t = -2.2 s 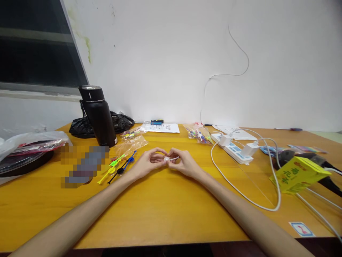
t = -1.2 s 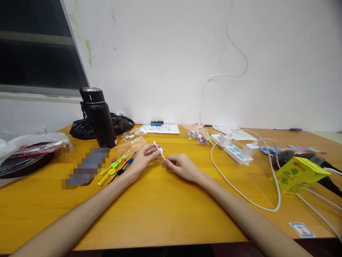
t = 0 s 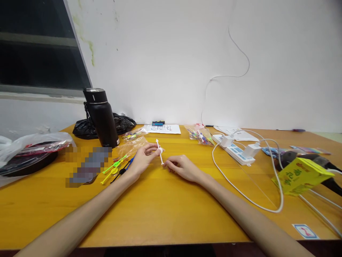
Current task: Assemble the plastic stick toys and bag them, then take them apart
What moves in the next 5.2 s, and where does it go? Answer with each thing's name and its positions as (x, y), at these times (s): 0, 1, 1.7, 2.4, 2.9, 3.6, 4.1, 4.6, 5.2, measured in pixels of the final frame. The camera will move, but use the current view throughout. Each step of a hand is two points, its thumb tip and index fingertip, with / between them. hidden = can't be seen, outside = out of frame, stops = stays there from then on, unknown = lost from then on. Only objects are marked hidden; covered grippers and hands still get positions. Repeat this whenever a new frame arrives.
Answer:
white plastic stick toy: (160, 151) (145, 137) (147, 154) (145, 154) (144, 161) (142, 160) (139, 158) (138, 158) (136, 159)
left hand: (163, 151)/(161, 148) (148, 137)/(145, 136) (149, 155)/(148, 155) (148, 153)/(146, 153) (150, 158)/(148, 157) (148, 151)/(146, 155) (144, 150)/(145, 149) (141, 152)/(144, 148) (141, 152)/(143, 148)

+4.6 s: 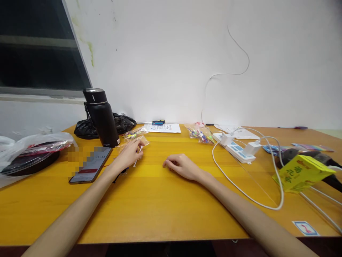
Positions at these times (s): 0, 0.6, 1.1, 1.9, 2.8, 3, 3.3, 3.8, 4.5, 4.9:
clear plastic bag: (133, 144) (133, 144) (133, 144) (133, 144) (143, 140) (159, 139) (166, 144) (168, 145) (167, 145) (166, 147)
left hand: (141, 151)/(144, 147) (141, 151)/(143, 147) (163, 157)/(161, 160) (163, 158)/(162, 161) (155, 151)/(160, 137) (164, 156)/(175, 142) (165, 159)/(179, 149) (160, 150)/(163, 142) stops
right hand: (167, 162)/(164, 168) (179, 149)/(181, 157) (179, 152)/(182, 157) (180, 152)/(182, 157) (179, 152)/(182, 157) (179, 147)/(177, 142) (177, 149)/(175, 148) (180, 147)/(179, 147) (178, 148)/(181, 150) (175, 153)/(170, 150)

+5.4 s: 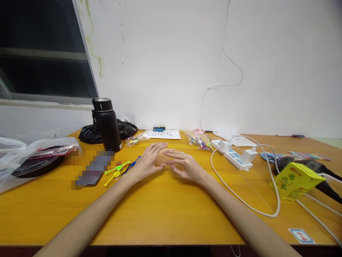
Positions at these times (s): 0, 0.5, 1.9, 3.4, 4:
white plastic stick toy: hidden hidden (140, 160) (168, 131) (164, 130)
clear plastic bag: (163, 158) (160, 161) (144, 139) (151, 142) (155, 141)
left hand: (165, 165)/(169, 147) (163, 170)/(166, 154) (144, 145)/(140, 133) (150, 149)/(148, 136) (154, 151)/(151, 140)
right hand: (173, 167)/(164, 164) (175, 171)/(164, 168) (145, 158)/(144, 156) (178, 127)/(175, 126) (172, 126)/(169, 128)

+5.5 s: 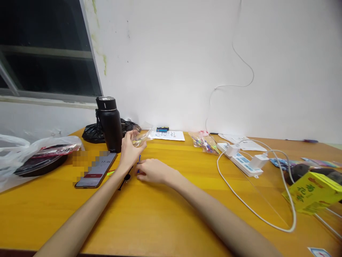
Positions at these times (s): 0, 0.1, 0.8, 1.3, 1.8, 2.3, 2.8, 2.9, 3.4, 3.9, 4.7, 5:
blue plastic stick toy: (139, 163) (139, 163) (173, 123) (153, 148) (144, 149) (141, 147) (143, 148) (143, 149) (151, 154) (152, 155) (158, 160) (159, 162)
black plastic stick toy: (127, 177) (127, 177) hidden hidden hidden (124, 181) (148, 157) (156, 150) (170, 133) (153, 150) (155, 156) (156, 158)
clear plastic bag: (141, 139) (141, 139) (151, 142) (149, 143) (148, 141) (144, 140) (146, 140) (147, 140) (155, 147) (154, 150) (163, 156) (166, 158)
left hand: (145, 142)/(139, 133) (145, 143)/(140, 133) (151, 149)/(148, 139) (153, 149)/(150, 139) (149, 145)/(145, 137) (146, 143)/(142, 134) (148, 144)/(143, 135) (149, 145)/(144, 136) (155, 150)/(153, 141) (158, 152)/(156, 142) unknown
right hand: (140, 176)/(138, 176) (141, 174)/(139, 175) (187, 122)/(181, 122) (159, 142)/(158, 143) (148, 166)/(143, 169) (133, 189)/(126, 185) (152, 166)/(151, 168) (161, 157)/(158, 158) (180, 130)/(175, 131) (159, 145)/(153, 145) (148, 144)/(142, 146) (124, 179)/(112, 182)

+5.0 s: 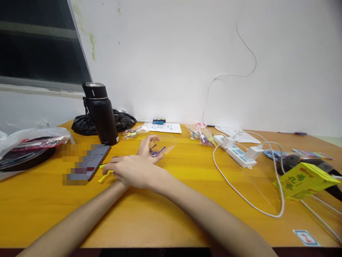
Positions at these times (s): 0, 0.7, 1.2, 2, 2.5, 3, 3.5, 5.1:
blue plastic stick toy: (155, 154) (154, 156) (153, 158) (157, 149) (164, 153) (164, 150) (166, 152) (162, 149)
black plastic stick toy: (152, 150) (153, 152) (151, 154) (156, 146) (163, 150) (162, 147) (164, 148) hidden
yellow plastic stick toy: (110, 172) (130, 130) (178, 131) (183, 124) (178, 127) (183, 122) (166, 138) (158, 150)
clear plastic bag: (161, 151) (160, 154) (161, 157) (158, 148) (164, 147) (165, 145) (165, 146) (162, 144)
left hand: (161, 152)/(159, 140) (162, 154)/(161, 144) (151, 171)/(155, 149) (159, 152)/(155, 145) (166, 158)/(165, 143) (166, 161)/(166, 137) (166, 162)/(166, 135) (165, 160)/(160, 139)
right hand: (117, 172)/(104, 175) (136, 131)/(128, 128) (176, 122)/(174, 124) (190, 115)/(188, 115) (180, 118)/(179, 120) (188, 112)/(188, 115) (174, 130)/(173, 131) (107, 167)/(107, 167)

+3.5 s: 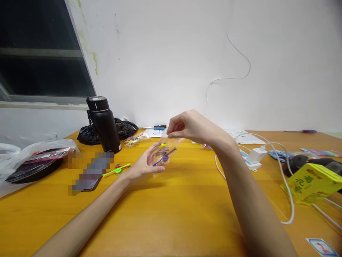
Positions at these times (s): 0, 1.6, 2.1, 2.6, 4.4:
yellow plastic stick toy: (162, 145) (158, 156) (159, 155) (159, 153) hidden
green plastic stick toy: (118, 170) (110, 177) (159, 125) (164, 143) hidden
red plastic stick toy: (118, 166) (118, 166) (118, 166) (118, 166) (125, 144)
right hand: (171, 136)/(170, 138) (110, 175)/(111, 176) (164, 119)/(163, 119) (172, 135)/(167, 136) (124, 143)/(125, 146)

